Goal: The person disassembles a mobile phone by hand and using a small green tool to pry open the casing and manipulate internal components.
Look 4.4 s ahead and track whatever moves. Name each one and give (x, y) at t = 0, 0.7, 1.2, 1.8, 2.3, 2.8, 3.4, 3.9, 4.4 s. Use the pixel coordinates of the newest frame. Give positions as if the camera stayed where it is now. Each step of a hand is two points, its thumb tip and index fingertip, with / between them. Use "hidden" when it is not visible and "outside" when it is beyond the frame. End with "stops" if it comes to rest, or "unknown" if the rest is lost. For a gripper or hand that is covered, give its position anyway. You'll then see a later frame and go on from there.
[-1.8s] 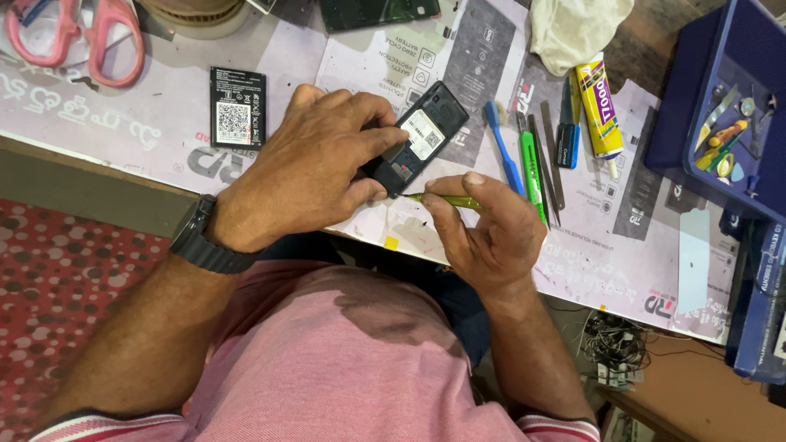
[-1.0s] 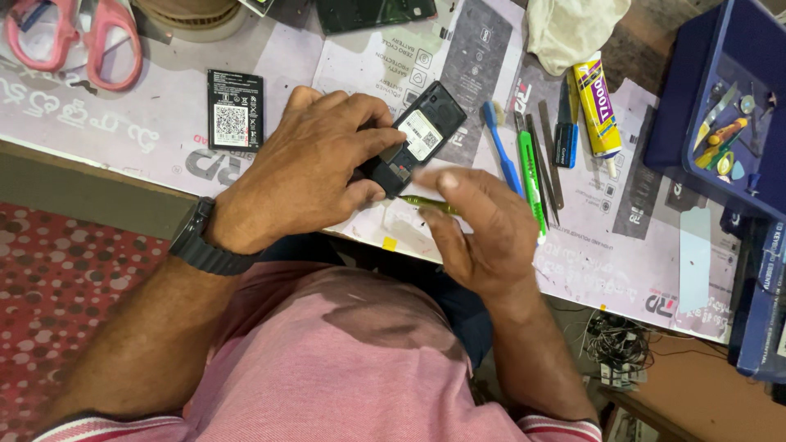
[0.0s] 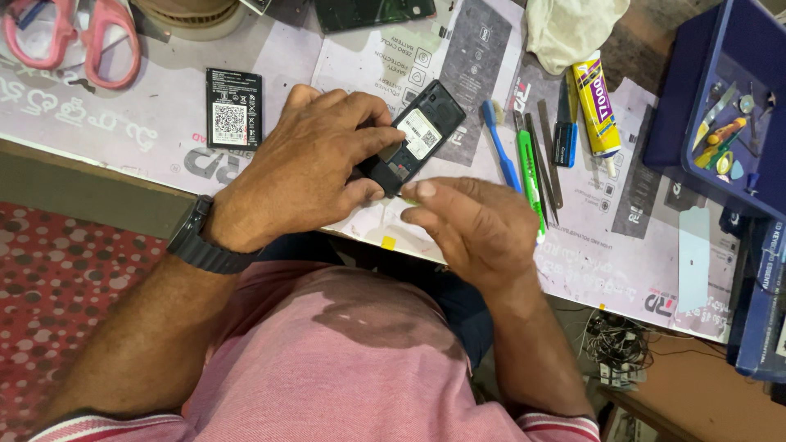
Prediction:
small yellow-green screwdriver: (415, 200) (429, 196) (421, 200) (421, 196) (427, 194) (418, 201) (433, 199) (421, 202) (415, 197)
right hand: (413, 207)/(422, 181) (412, 200)/(431, 164) (417, 199)/(424, 172) (420, 196)/(425, 167) (423, 195)/(423, 158) (425, 202)/(418, 177) (424, 194)/(426, 152) (420, 201)/(404, 180) (412, 205)/(409, 158)

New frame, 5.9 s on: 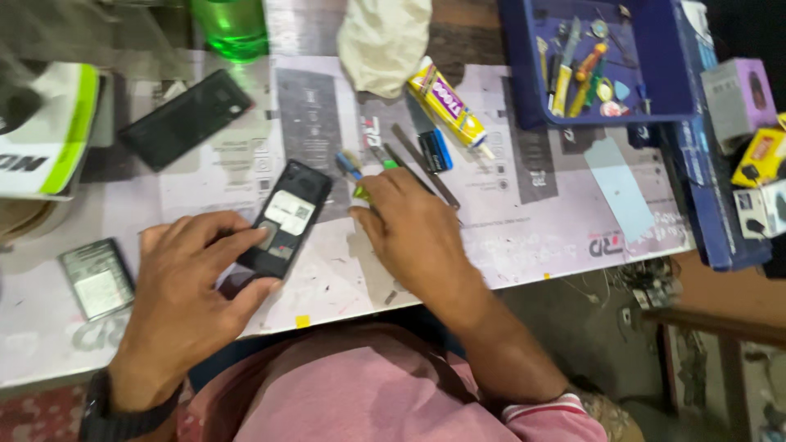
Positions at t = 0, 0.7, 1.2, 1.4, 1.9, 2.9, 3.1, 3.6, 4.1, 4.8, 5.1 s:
black mobile phone body: (285, 220) (279, 216) (282, 218) (281, 216) (270, 216) (213, 226) (269, 205) (291, 213) (289, 214) (291, 220) (295, 221)
small yellow-green screwdriver: (361, 193) (407, 197) (468, 135) (494, 109) (482, 201) (473, 230) (483, 222) (444, 207) (462, 188) (463, 186) (474, 196)
yellow T7000 glue tube: (447, 106) (447, 106) (490, 113) (476, 96) (442, 104) stops
blue toothbrush: (351, 169) (397, 211) (397, 211) (397, 211) (397, 211) (397, 211) (397, 211) (402, 196) (431, 169) (394, 203) (394, 203)
green utility knife: (391, 166) (391, 166) (391, 166) (391, 166) (391, 166) (391, 166) (391, 166) (419, 198) (460, 166) (429, 201) (429, 201)
dark metal tweezers: (409, 169) (409, 169) (409, 169) (409, 169) (409, 169) (409, 169) (409, 171) (411, 174) (413, 185) (418, 202) (418, 202)
left hand: (273, 289)/(262, 236) (263, 285)/(252, 231) (266, 288)/(257, 233) (265, 284)/(254, 230) (254, 283)/(241, 232) (236, 283)/(224, 240) (254, 275)/(236, 229) (279, 283)/(269, 234) (276, 283)/(265, 234) (276, 287)/(269, 237) (276, 288)/(270, 239)
right hand: (356, 211)/(359, 193) (413, 192)/(413, 169) (482, 141)/(506, 105) (468, 117)/(496, 93) (487, 200)/(482, 182) (466, 223)/(470, 204) (457, 223)/(473, 199) (426, 230)/(443, 202) (453, 198)/(460, 199) (444, 189)/(461, 184) (456, 198)/(471, 197)

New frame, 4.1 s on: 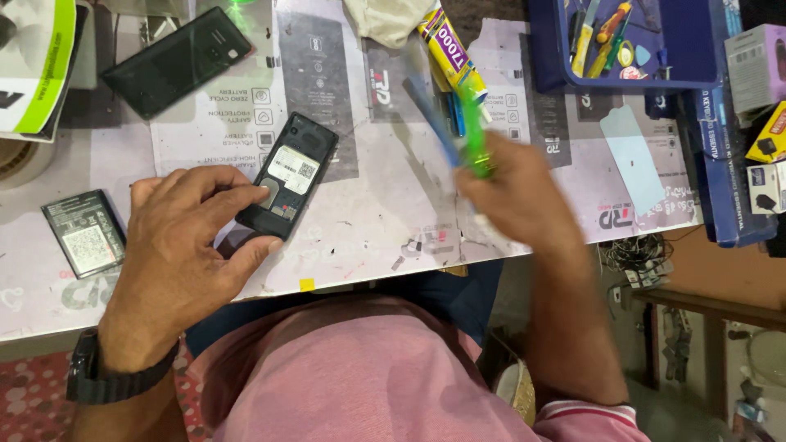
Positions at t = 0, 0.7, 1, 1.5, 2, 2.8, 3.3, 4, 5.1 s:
black mobile phone body: (289, 177) (291, 184) (295, 185) (297, 185) (294, 195) (294, 195) (298, 181) (293, 161) (281, 189)
small yellow-green screwdriver: (473, 160) (474, 158) (484, 169) (468, 128) (417, 143) (303, 173) (401, 130) (385, 181) (414, 172)
blue toothbrush: (442, 135) (395, 169) stops
green utility knife: (474, 133) (439, 168) (439, 168) (450, 150) (388, 148) hidden hidden (374, 189) (374, 189)
dark metal tweezers: (423, 155) (426, 172) (426, 172) (426, 172) hidden hidden hidden hidden hidden
blue and black pry blade: (452, 104) (452, 104) (452, 104) (458, 109) (412, 102) (411, 119) stops
left hand: (273, 250)/(262, 197) (273, 254)/(266, 200) (272, 255)/(268, 203) (278, 255)/(271, 202) (252, 254)/(238, 221) (132, 229)/(113, 212) (318, 215)/(271, 174) (285, 185)/(266, 175) (274, 220)/(248, 169)
right hand: (463, 170)/(470, 172) (454, 160)/(472, 156) (466, 171)/(481, 170) (449, 130)/(471, 118) (391, 149)/(398, 139) (322, 224)/(268, 153) (360, 138)/(358, 143) (372, 194)/(376, 186) (398, 188)/(404, 160)

